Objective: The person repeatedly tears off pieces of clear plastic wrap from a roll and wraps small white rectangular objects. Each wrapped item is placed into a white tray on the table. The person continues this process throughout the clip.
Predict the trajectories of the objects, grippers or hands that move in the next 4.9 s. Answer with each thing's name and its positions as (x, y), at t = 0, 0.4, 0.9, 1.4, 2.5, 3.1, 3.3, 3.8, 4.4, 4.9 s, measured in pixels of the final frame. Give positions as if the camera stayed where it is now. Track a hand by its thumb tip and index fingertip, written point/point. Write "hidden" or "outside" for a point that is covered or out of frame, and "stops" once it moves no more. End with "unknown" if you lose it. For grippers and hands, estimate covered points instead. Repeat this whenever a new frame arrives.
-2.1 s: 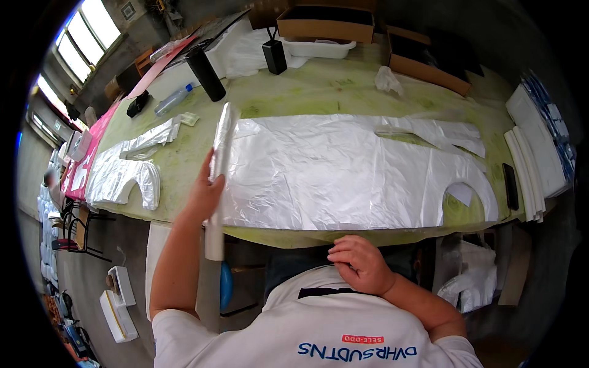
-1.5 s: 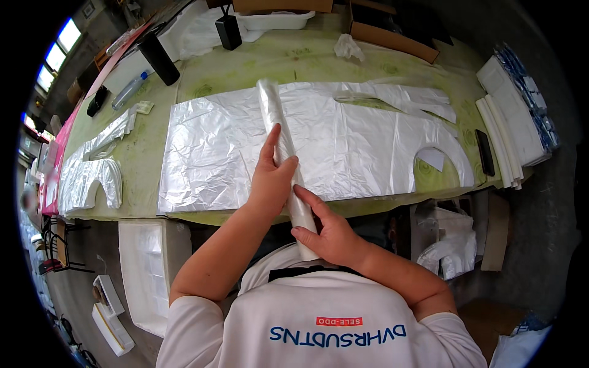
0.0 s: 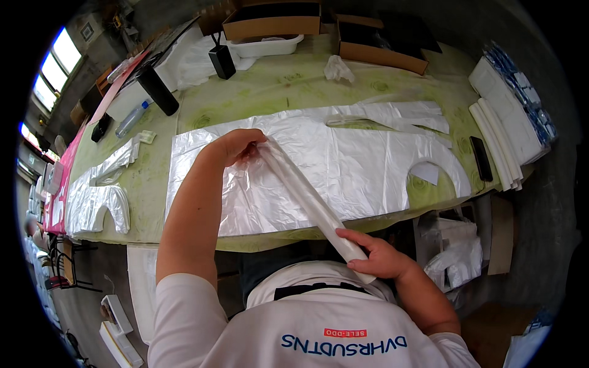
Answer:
white foam rolling tube: (315, 206) (315, 207) (359, 253) (384, 236) (334, 137) stops
translucent white plastic apron: (300, 187) (304, 193) (296, 189) (292, 185) (297, 202) (297, 212) (296, 204) (301, 212) (301, 210) (297, 178)
left hand: (264, 140)/(259, 147) (264, 140)/(263, 142) (263, 142)/(258, 143) (300, 240)/(302, 188) (296, 233)/(318, 214) (289, 232)/(301, 205) (281, 231)/(289, 203) (289, 232)/(301, 199) (292, 226)/(292, 206) (286, 210)/(277, 198)
right hand: (349, 267)/(336, 233) (346, 269)/(344, 222) (414, 314)/(412, 291) (420, 296)/(418, 266) (310, 252)/(310, 261) (319, 223)/(316, 217) (317, 228)/(313, 223) (316, 224)/(309, 219) (309, 226)/(308, 219) (304, 189)/(311, 189)

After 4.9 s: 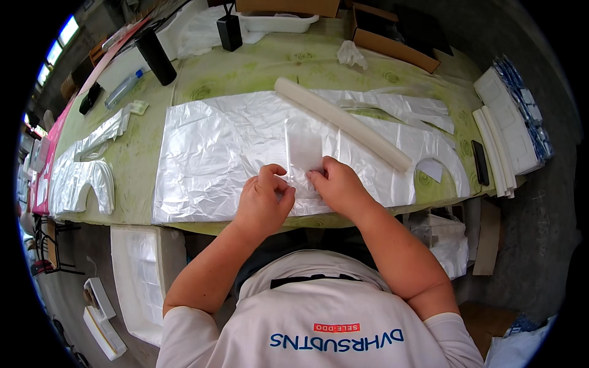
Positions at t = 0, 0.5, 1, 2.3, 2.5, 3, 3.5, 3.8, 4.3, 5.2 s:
translucent white plastic apron: (304, 161) (304, 168) (308, 181) (317, 186) (317, 177) (317, 174) (316, 168) (312, 237) (312, 240) (116, 243)
left hand: (289, 195)/(281, 181) (319, 206)/(308, 154) (311, 221)/(319, 177) (299, 190)/(297, 180) (299, 186)/(294, 172) (328, 205)/(330, 165) (315, 251)/(314, 236) (310, 225)/(314, 222) (286, 250)/(282, 236) (114, 249)/(115, 245)
right hand: (311, 173)/(316, 174) (314, 179)/(320, 166) (315, 204)/(321, 187) (327, 198)/(333, 190) (326, 191)/(336, 190) (327, 181)/(335, 169) (327, 182)/(333, 158) (324, 234)/(325, 217) (326, 226)/(332, 222) (317, 229)/(316, 224)

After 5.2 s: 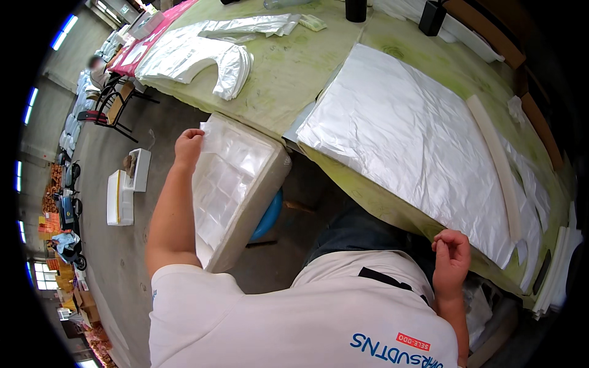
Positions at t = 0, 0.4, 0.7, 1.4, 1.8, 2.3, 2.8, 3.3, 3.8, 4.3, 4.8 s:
white foam rolling tube: (500, 164) (500, 164) (500, 164) (494, 160) (470, 203) (457, 197) (457, 197) (457, 197) (457, 197) (457, 197) (455, 192)
translucent white plastic apron: (206, 132) (228, 141) (230, 142) hidden hidden hidden hidden hidden hidden hidden hidden
translucent white plastic apron: (428, 147) (428, 147) (428, 147) (428, 147) (428, 147) (428, 147) (445, 182) (452, 182) (463, 179) (434, 168) (435, 168)
left hand: (199, 137)/(203, 133) (221, 145)/(226, 141) (224, 146)/(230, 134) (235, 125)/(235, 111) (456, 206)/(479, 194) (490, 249)/(501, 238) (492, 231)/(488, 225) (510, 222)/(506, 206) (514, 152)/(512, 150) (433, 132)/(440, 114) (445, 178)/(458, 157)
right hand: (438, 243)/(442, 239) (436, 244)/(439, 240) (440, 241)/(444, 238) (502, 218)/(513, 201) (454, 251)/(475, 232) (444, 272)/(455, 258) (465, 287)/(475, 281) (506, 222)/(522, 203) (516, 223)/(529, 222) (521, 231)/(531, 228) (452, 244)/(464, 229)

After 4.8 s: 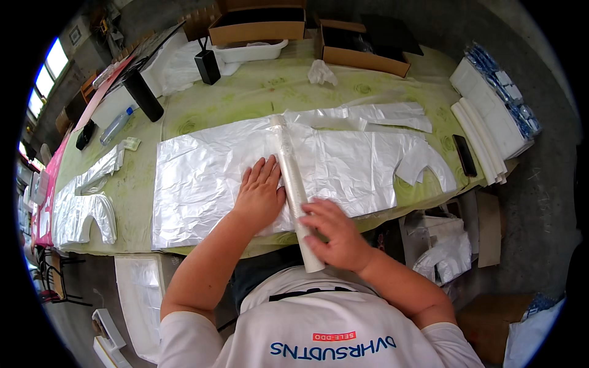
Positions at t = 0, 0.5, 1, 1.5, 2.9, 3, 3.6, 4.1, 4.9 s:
white foam rolling tube: (295, 191) (277, 197) (254, 202) (258, 202) (223, 200) (219, 202) (163, 211) (200, 208) (256, 194)
translucent white plastic apron: (290, 178) (282, 178) (262, 181) (266, 184) (229, 178) (223, 178) (164, 192) (200, 183) (246, 174)
left hand: (277, 189)/(277, 164) (286, 203)/(288, 194) (254, 214)/(264, 201) (256, 214)/(267, 200) (240, 222)/(231, 192) (232, 220)/(221, 191) (171, 214)/(151, 186) (194, 201)/(188, 178) (269, 203)/(242, 172)
right hand: (311, 236)/(305, 220) (325, 187)/(323, 175) (279, 146)/(286, 121) (385, 138)/(394, 117) (272, 274)/(259, 270) (276, 273)/(263, 269) (300, 265)/(291, 262) (298, 263)/(290, 253) (284, 272)/(280, 217)

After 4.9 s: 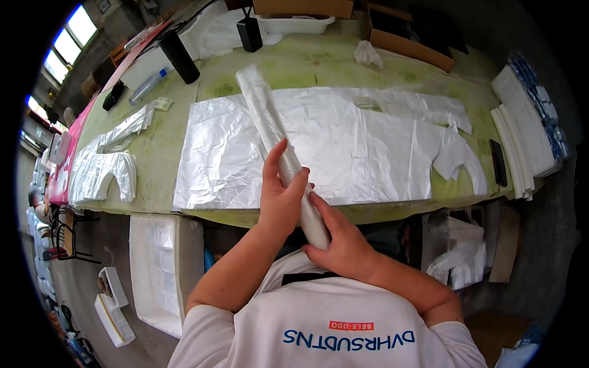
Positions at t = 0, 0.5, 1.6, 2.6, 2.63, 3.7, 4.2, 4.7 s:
white foam rolling tube: (289, 166) (292, 159) (318, 178) (327, 181) (333, 188) (327, 154) (347, 115) (347, 115)
translucent white plastic apron: (278, 145) (281, 137) (306, 159) (313, 163) (315, 165) (294, 174) (298, 183) (299, 189)
left hand: (304, 176)/(279, 140) (312, 174)/(290, 140) (271, 108)/(273, 108) (272, 111)/(274, 114) (273, 111)/(274, 114) (288, 239)/(310, 176) (291, 208)/(320, 187) (292, 207)/(324, 193)
right hand: (308, 250)/(314, 192) (315, 245)/(321, 190) (352, 253)/(345, 213) (365, 260)/(372, 208) (369, 266)/(377, 214) (386, 184)/(383, 155) (335, 219)/(339, 203) (309, 259)/(314, 261)

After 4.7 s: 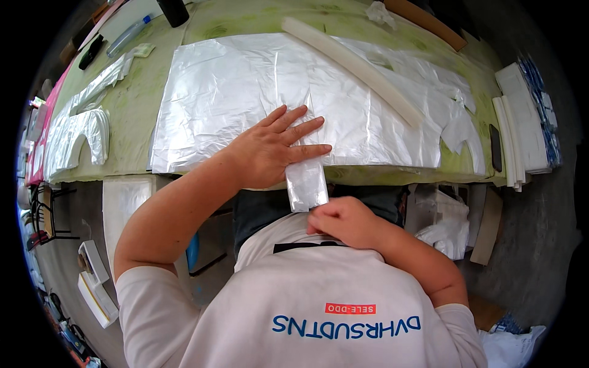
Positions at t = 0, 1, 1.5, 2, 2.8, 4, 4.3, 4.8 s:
translucent white plastic apron: (300, 143) (294, 107) (299, 113) (318, 147) (324, 132) (309, 201) (132, 178) (132, 188)
left hand: (289, 162)/(328, 149) (293, 131)/(286, 84) (309, 157)/(307, 99) (292, 164)/(308, 149) (323, 151)/(323, 115) (294, 207)/(293, 200) (131, 192)/(130, 184) (124, 199)/(125, 189)
right hand: (310, 224)/(314, 226) (300, 101)/(305, 104) (309, 132)/(312, 113) (342, 167)/(334, 151) (333, 135)/(340, 133) (322, 187)/(323, 178) (317, 198)/(313, 188) (308, 205)/(304, 198)

